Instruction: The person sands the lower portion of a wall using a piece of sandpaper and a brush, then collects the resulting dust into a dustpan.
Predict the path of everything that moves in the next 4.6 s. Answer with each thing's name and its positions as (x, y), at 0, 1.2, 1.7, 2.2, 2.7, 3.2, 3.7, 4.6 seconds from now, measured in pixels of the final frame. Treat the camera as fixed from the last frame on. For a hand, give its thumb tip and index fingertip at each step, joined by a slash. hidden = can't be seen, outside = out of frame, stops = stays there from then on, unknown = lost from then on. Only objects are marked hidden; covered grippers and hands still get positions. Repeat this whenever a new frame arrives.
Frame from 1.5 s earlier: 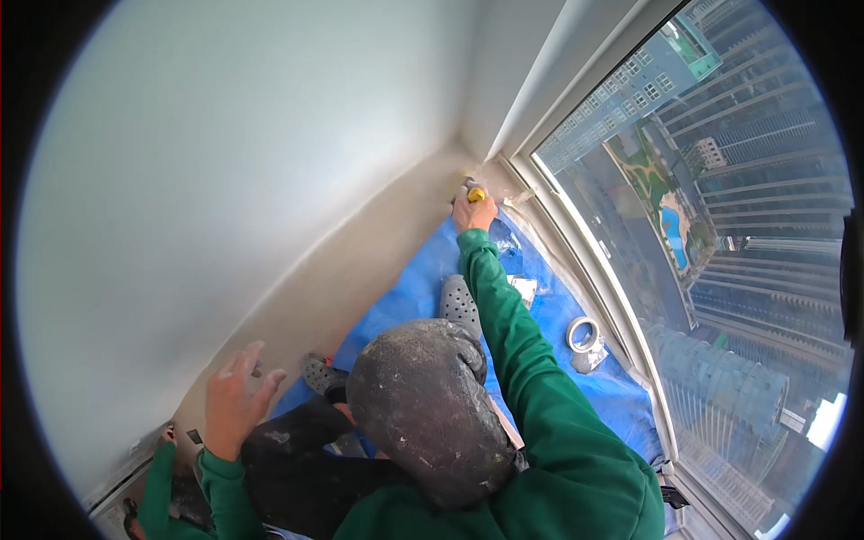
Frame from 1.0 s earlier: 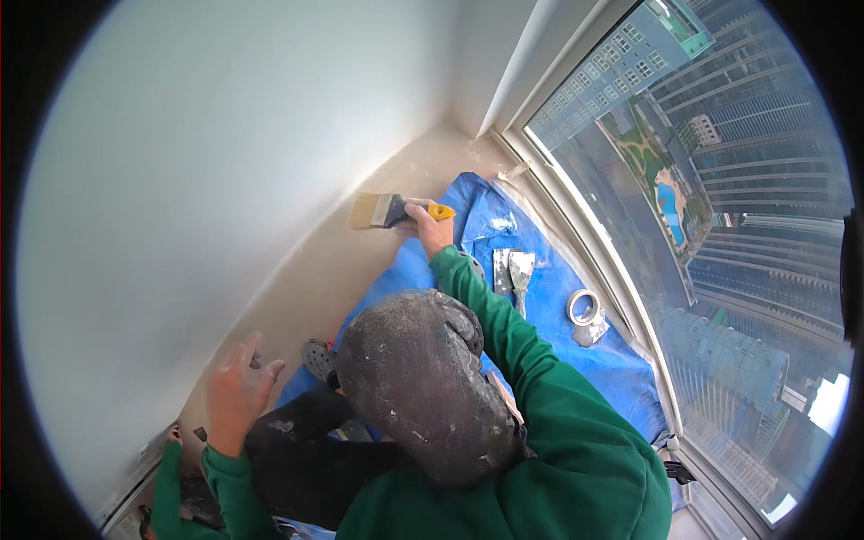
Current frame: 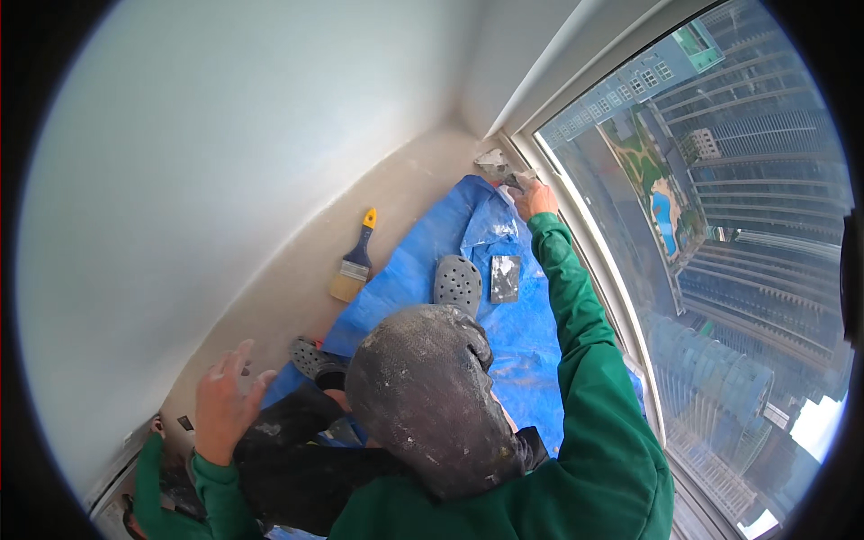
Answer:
paint brush with blue and yellow handle: (356, 258) (356, 258) (356, 258) (356, 258) (356, 258) (356, 258) (368, 249) (509, 166)
putty knife with dark handle: (502, 171) (486, 173) (472, 154) (465, 138) (542, 245) (542, 296) stops
right hand: (511, 190)/(517, 173) (501, 187)/(504, 180) (491, 168)/(493, 159) (486, 151)/(488, 140) (549, 263)/(560, 252) (473, 258)/(473, 254) (369, 226)/(380, 230) (526, 163)/(521, 169)

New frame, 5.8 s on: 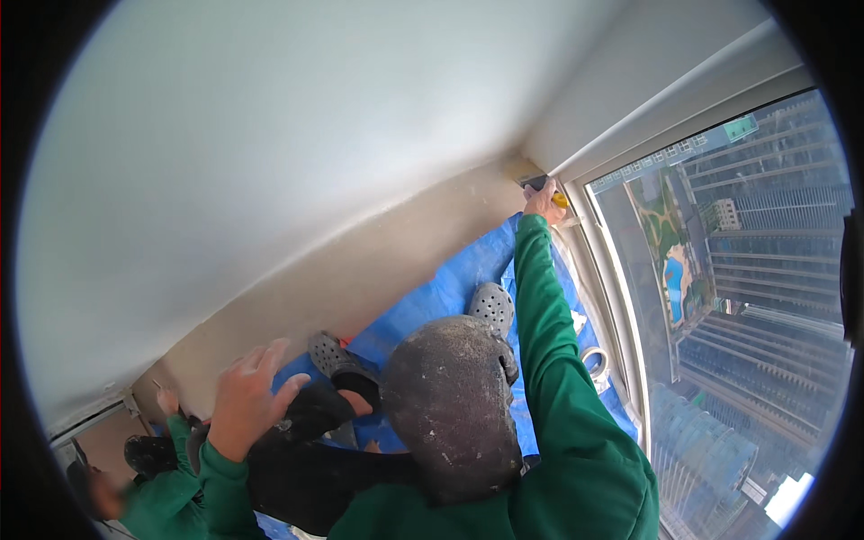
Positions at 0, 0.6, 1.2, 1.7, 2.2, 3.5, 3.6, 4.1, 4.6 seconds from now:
paint brush with blue and yellow handle: (536, 184) (479, 188) (425, 219) (453, 230) (457, 198) (501, 184) (431, 216) (560, 202) (492, 214)
left hand: (301, 382)/(281, 344) (307, 378)/(286, 337) (315, 383)/(295, 341) (320, 384)/(297, 341) (313, 378)/(290, 338) (316, 378)/(295, 337) (324, 379)/(304, 335) (322, 382)/(305, 341) (326, 371)/(306, 333)
right hand: (547, 174)/(540, 178) (489, 188)/(487, 189) (432, 223)/(430, 217) (456, 249)/(456, 241) (470, 210)/(466, 198) (484, 195)/(489, 179) (427, 237)/(425, 219) (573, 200)/(562, 202) (492, 212)/(497, 214)

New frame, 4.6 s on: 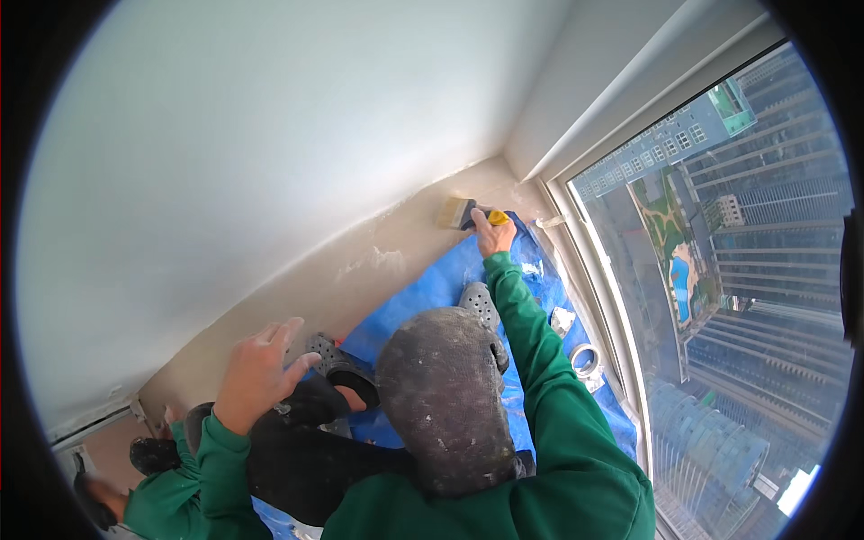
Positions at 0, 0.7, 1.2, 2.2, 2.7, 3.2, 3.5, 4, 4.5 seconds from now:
paint brush with blue and yellow handle: (471, 215) (555, 204) (544, 193) (448, 211) (378, 231) (418, 248) (401, 203) (159, 365) (213, 369)
left hand: (311, 361)/(294, 326) (307, 368)/(292, 332) (302, 366)/(286, 329) (295, 367)/(275, 330) (312, 377)/(294, 336) (300, 358)/(278, 320) (271, 336)/(252, 304) (182, 374)/(161, 358) (220, 366)/(221, 373)
right hand: (475, 214)/(481, 215) (570, 207)/(563, 212) (534, 196)/(546, 192) (456, 203)/(453, 194) (382, 245)/(380, 231) (413, 265)/(413, 253) (402, 199)/(395, 188) (166, 404)/(172, 358) (456, 248)/(463, 213)

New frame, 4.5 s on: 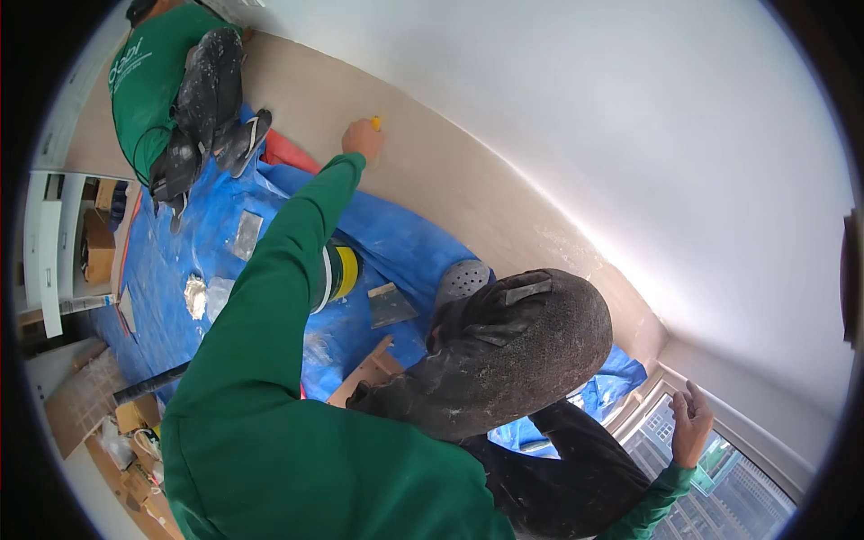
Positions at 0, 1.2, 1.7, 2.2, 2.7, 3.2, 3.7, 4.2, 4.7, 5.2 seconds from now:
paint brush with blue and yellow handle: (374, 124) (468, 163) (493, 159) (406, 108) (468, 158) (510, 195) (401, 108) (396, 99) (393, 99) (474, 131)
left hand: (384, 133)/(372, 135) (474, 175)/(462, 175) (496, 181)/(493, 166) (412, 108)/(406, 106) (472, 165)/(468, 160) (508, 211)/(508, 203) (381, 117)/(396, 109) (378, 108)/(391, 98) (377, 106)/(391, 97) (462, 114)/(460, 115)
right hand: (680, 396)/(689, 383) (680, 382)/(691, 365) (683, 375)/(695, 362) (680, 380)/(694, 366) (672, 376)/(687, 363) (671, 374)/(686, 358) (671, 382)/(685, 370) (662, 378)/(678, 364) (668, 373)/(683, 360) (683, 348)/(699, 325)

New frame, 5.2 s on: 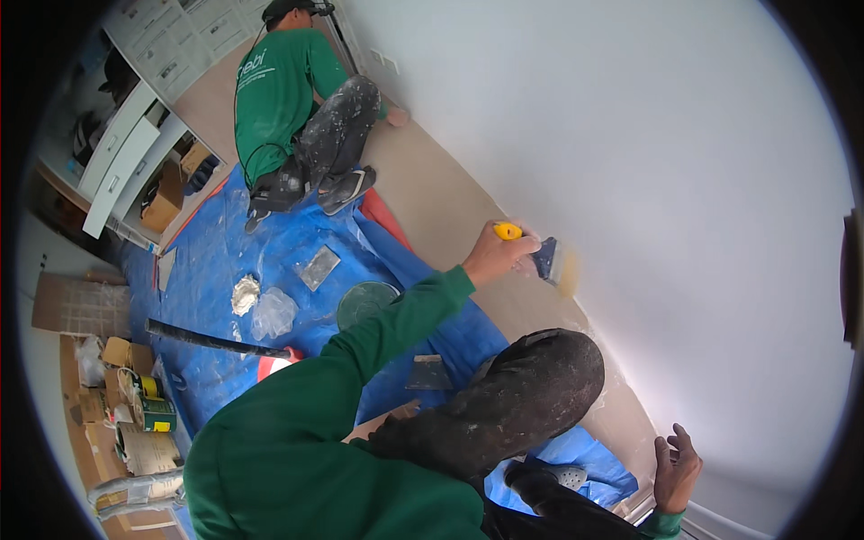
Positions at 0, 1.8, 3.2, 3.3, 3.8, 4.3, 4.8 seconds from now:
paint brush with blue and yellow handle: (543, 256) (640, 401) (636, 396) (636, 397) (631, 398) (625, 377) (631, 413)
left hand: (538, 243)/(536, 243) (622, 400)/(626, 387) (617, 392)/(622, 378) (617, 393)/(622, 379) (613, 393)/(618, 379) (611, 389)/(623, 377) (623, 417)/(633, 403)
right hand: (660, 441)/(676, 427) (636, 436)/(641, 429) (635, 437)/(644, 428) (636, 438)/(644, 429) (633, 440)/(640, 431) (612, 425)/(638, 402) (639, 414)/(633, 414)

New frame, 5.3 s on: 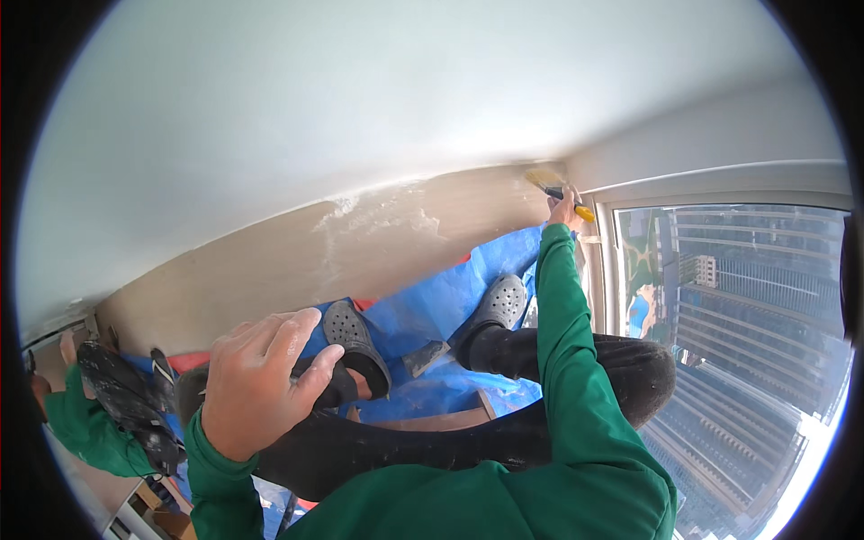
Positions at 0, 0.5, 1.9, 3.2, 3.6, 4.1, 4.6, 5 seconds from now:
paint brush with blue and yellow handle: (558, 194) (369, 205) (398, 256) (425, 196) (396, 215) (330, 263) (352, 238) (400, 236)
left hand: (331, 352)/(313, 316) (343, 340)/(323, 305) (294, 397)/(263, 356) (343, 417)/(319, 370) (374, 479)/(362, 445) (350, 464)/(326, 432) (332, 344)/(325, 340) (129, 377)/(131, 358)
right hand: (566, 190)/(567, 187) (368, 204)/(375, 189) (392, 262)/(397, 255) (419, 210)/(425, 187) (387, 220)/(386, 195) (326, 273)/(322, 260) (348, 241)/(348, 218) (396, 238)/(401, 222)

